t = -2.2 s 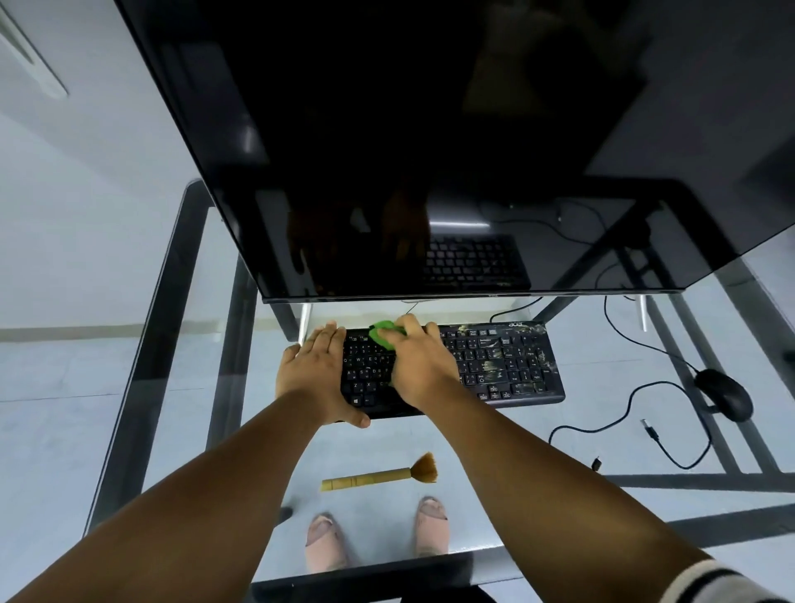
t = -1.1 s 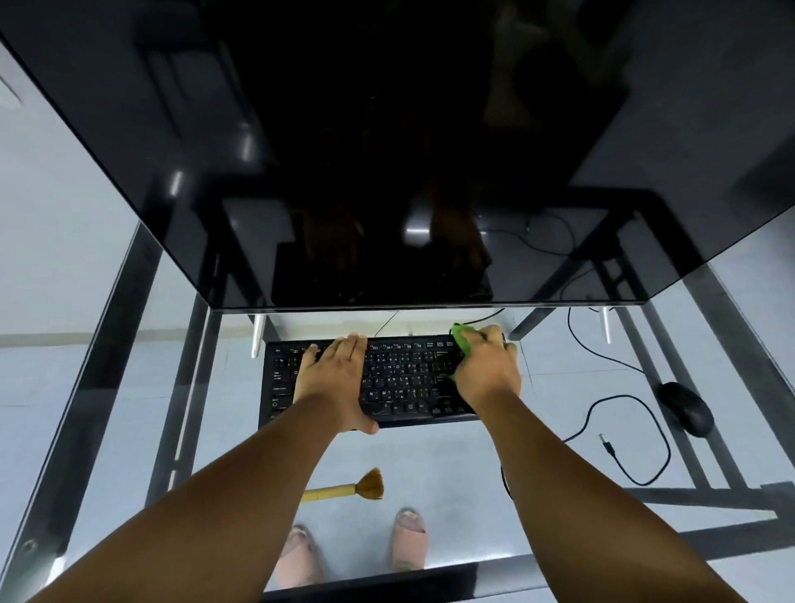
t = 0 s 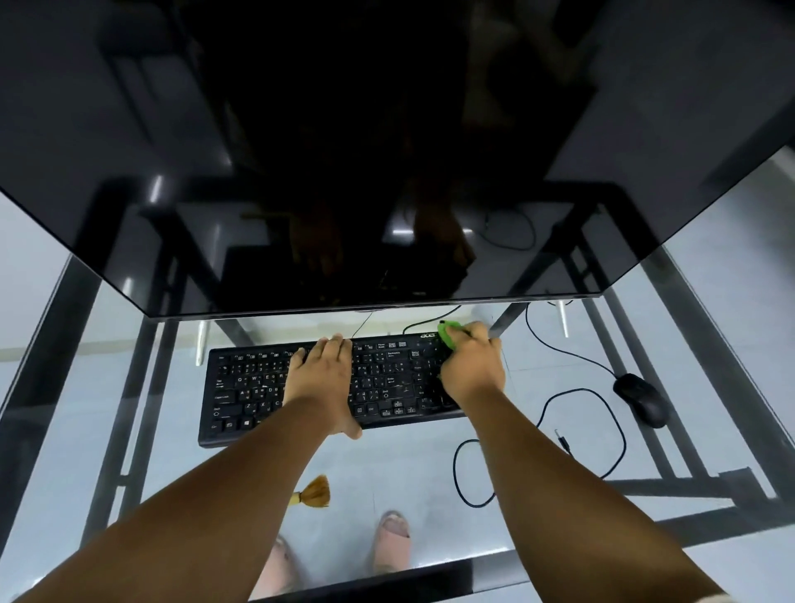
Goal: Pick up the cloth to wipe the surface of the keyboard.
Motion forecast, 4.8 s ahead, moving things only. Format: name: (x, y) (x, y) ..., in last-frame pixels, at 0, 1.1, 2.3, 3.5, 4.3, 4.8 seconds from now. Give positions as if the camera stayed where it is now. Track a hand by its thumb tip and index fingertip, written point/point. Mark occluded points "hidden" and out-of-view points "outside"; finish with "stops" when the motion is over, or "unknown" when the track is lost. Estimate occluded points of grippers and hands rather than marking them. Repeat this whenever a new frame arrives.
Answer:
green cloth with black trim: (448, 333) (430, 344) (419, 341) (366, 382) (301, 380) (268, 386)
left hand: (362, 430)/(347, 334) (364, 430)/(346, 333) (365, 428)/(334, 330) (284, 441)/(224, 348) (252, 445)/(212, 355) (235, 446)/(209, 356)
right hand: (466, 364)/(443, 324) (451, 369)/(423, 337) (441, 368)/(412, 329) (396, 394)/(359, 381) (328, 391)/(291, 376) (300, 395)/(253, 383)

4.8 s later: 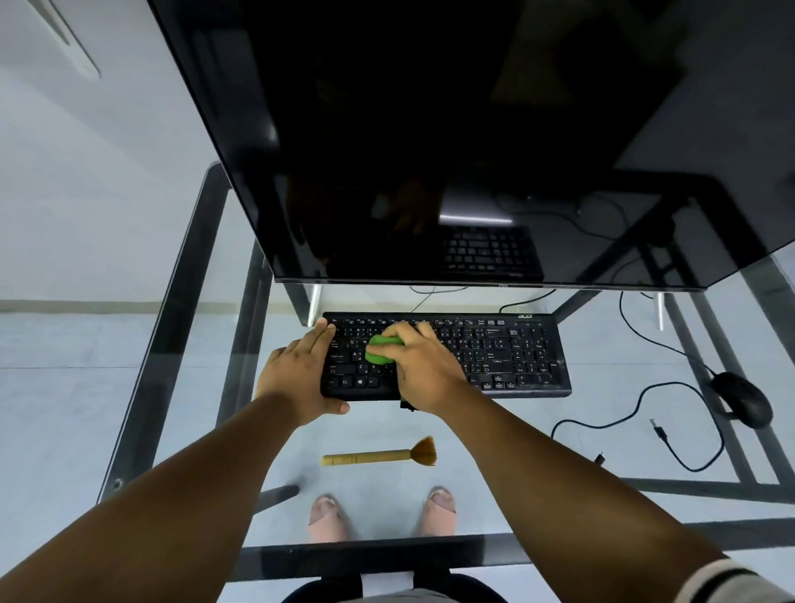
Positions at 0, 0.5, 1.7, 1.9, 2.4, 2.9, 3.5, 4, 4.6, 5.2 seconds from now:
green cloth with black trim: (381, 349) (382, 352) (412, 380) (376, 386) (392, 381) (450, 381) (478, 389) (366, 389) (486, 372) (480, 384)
left hand: (352, 402)/(330, 317) (344, 401)/(330, 318) (342, 401)/(328, 318) (343, 401)/(328, 318) (342, 399)/(328, 317) (378, 396)/(351, 313) (381, 379)/(348, 302) (321, 371)/(317, 323) (361, 370)/(343, 320) (422, 398)/(403, 302)
right hand: (410, 360)/(368, 345) (401, 360)/(372, 350) (438, 387)/(403, 388) (406, 395)/(368, 397) (422, 394)/(384, 390) (473, 395)/(439, 389) (497, 406)/(469, 404) (394, 397)/(359, 405) (501, 385)/(483, 359) (490, 393)/(472, 372)

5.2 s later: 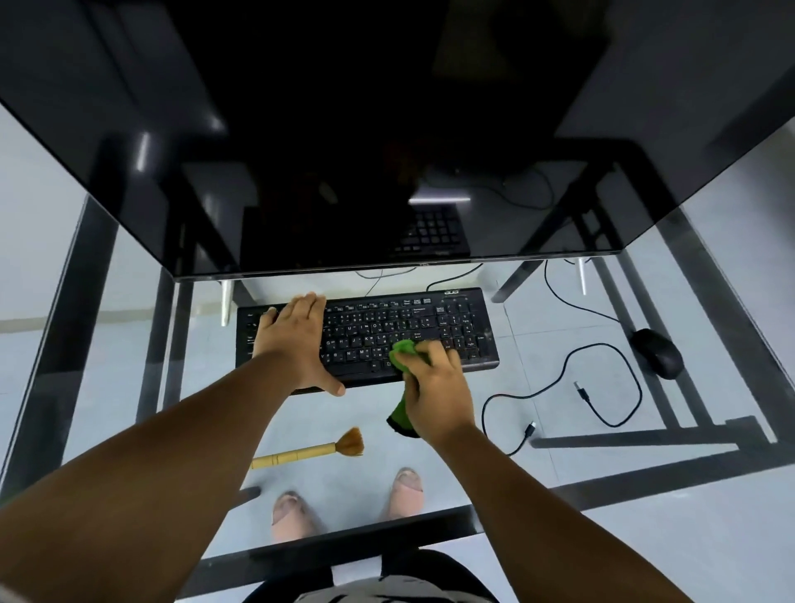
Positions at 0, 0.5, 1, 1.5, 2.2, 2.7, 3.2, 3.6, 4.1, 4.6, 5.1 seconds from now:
green cloth with black trim: (404, 367) (397, 356) (413, 326) (473, 358) (481, 324) (438, 300) (443, 319) (452, 335) (447, 345) (453, 358) (435, 351)
left hand: (346, 388)/(321, 290) (344, 391)/(321, 291) (347, 388)/(319, 290) (357, 388)/(331, 289) (373, 391)/(359, 290) stops
right hand: (414, 375)/(396, 356) (411, 370)/(388, 354) (421, 342)/(414, 317) (486, 385)/(471, 351) (498, 338)/(480, 317) (451, 310)/(432, 289) (469, 329)/(436, 320) (478, 346)/(446, 338) (467, 355)/(437, 352) (475, 366)/(447, 370) (456, 363)/(425, 355)

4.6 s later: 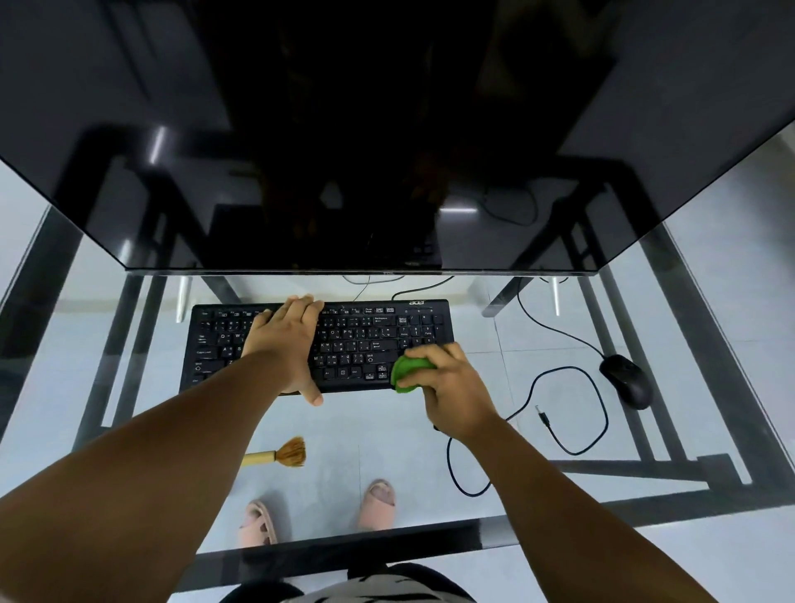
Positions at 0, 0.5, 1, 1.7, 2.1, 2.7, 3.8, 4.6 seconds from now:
green cloth with black trim: (409, 372) (390, 363) (396, 360) (358, 312) (362, 302) (287, 299) (231, 300) (281, 299)
left hand: (325, 403)/(318, 295) (324, 403)/(318, 295) (323, 400)/(315, 294) (295, 387)/(247, 299) (256, 385)/(201, 299) (227, 389)/(183, 302) (186, 382)/(181, 330) (207, 391)/(197, 293)
right hand: (432, 381)/(401, 383) (411, 377)/(378, 366) (416, 373)/(383, 366) (359, 337)/(360, 301) (370, 323)/(365, 296) (304, 326)/(283, 292) (253, 326)/(230, 296) (285, 322)/(286, 293)

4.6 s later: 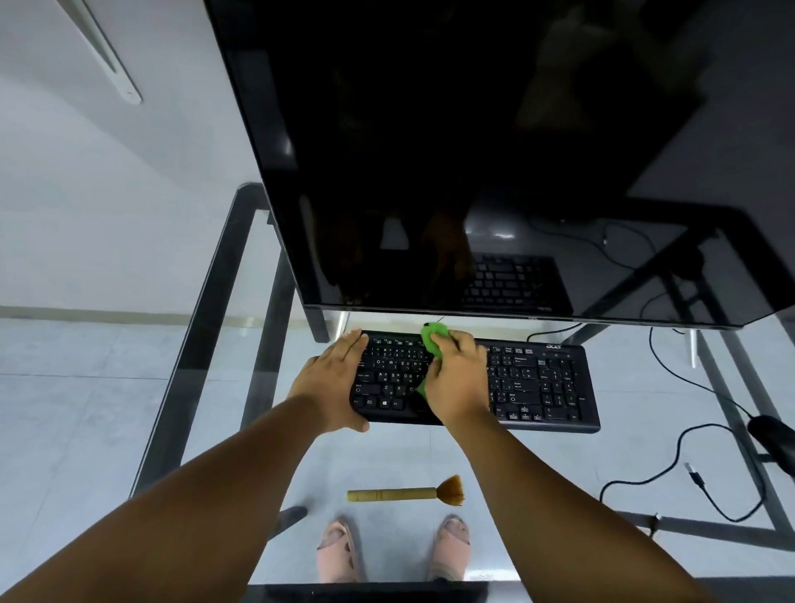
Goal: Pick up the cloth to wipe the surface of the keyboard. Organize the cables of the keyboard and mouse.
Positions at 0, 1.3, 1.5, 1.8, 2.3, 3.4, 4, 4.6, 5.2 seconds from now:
green cloth with black trim: (434, 338) (547, 422) (571, 432) (577, 473) (543, 501) (495, 503) (502, 482) stops
black keyboard: (472, 380) (472, 380) (472, 380) (472, 380) (472, 380) (472, 380) (471, 382) (472, 356) (471, 349)
small wooden-handled brush: (406, 494) (406, 494) (406, 494) (406, 494) (446, 489) (419, 500) (426, 480) stops
left hand: (369, 422)/(361, 329) (467, 404)/(466, 355) (519, 438)/(513, 394) (533, 424)/(536, 412) (470, 486)/(458, 462) (421, 451)/(403, 464) (382, 373)/(356, 380) (378, 353)/(368, 369) (387, 345)/(367, 356)
right hand: (439, 361)/(437, 332) (546, 417)/(534, 377) (572, 424)/(553, 380) (549, 455)/(541, 430) (524, 468)/(521, 457) (498, 455)/(525, 447) (577, 385)/(605, 381) (594, 376)/(576, 366) (584, 364)/(570, 352)

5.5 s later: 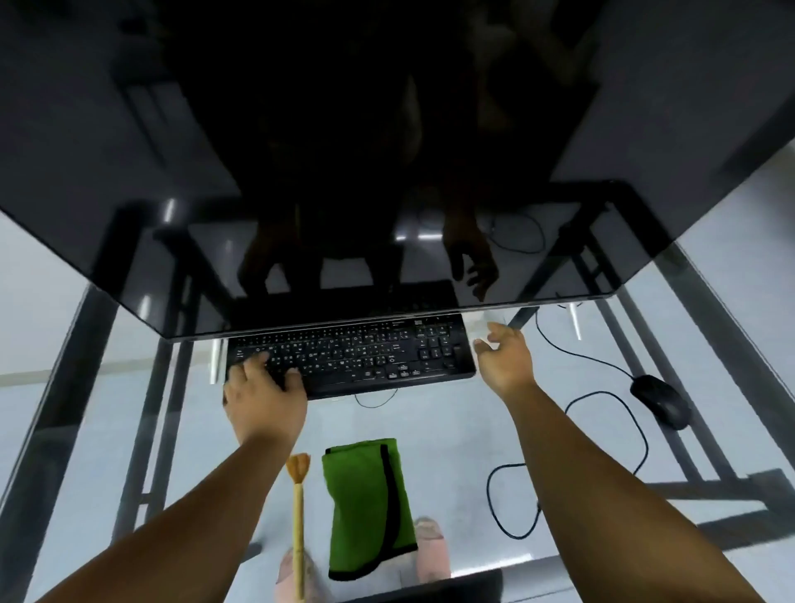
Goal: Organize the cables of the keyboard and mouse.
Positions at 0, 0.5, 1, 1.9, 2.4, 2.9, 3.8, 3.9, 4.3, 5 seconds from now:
black wired mouse: (661, 402) (659, 393) (656, 384) (552, 323) (555, 331) stops
black USB cable: (569, 405) (569, 405) (569, 405) (569, 405) (569, 405) (562, 405) (504, 378) (497, 383) (515, 369) (504, 389)
left hand: (289, 373)/(262, 357) (499, 373)/(474, 332) (502, 372)/(475, 332) (451, 354)/(415, 319) (460, 370)/(429, 333) (480, 441)/(464, 422) (415, 355)/(431, 347) (380, 357)/(393, 340) (452, 357)/(447, 353) (388, 332)/(390, 318)
right hand: (484, 340)/(489, 328) (629, 367)/(635, 337) (641, 398)/(647, 374) (532, 325)/(564, 330) (546, 342)/(558, 350) (528, 453)/(534, 451) (502, 378)/(512, 396) (502, 387)/(503, 403) (534, 389)/(518, 392) (516, 388)/(517, 414)

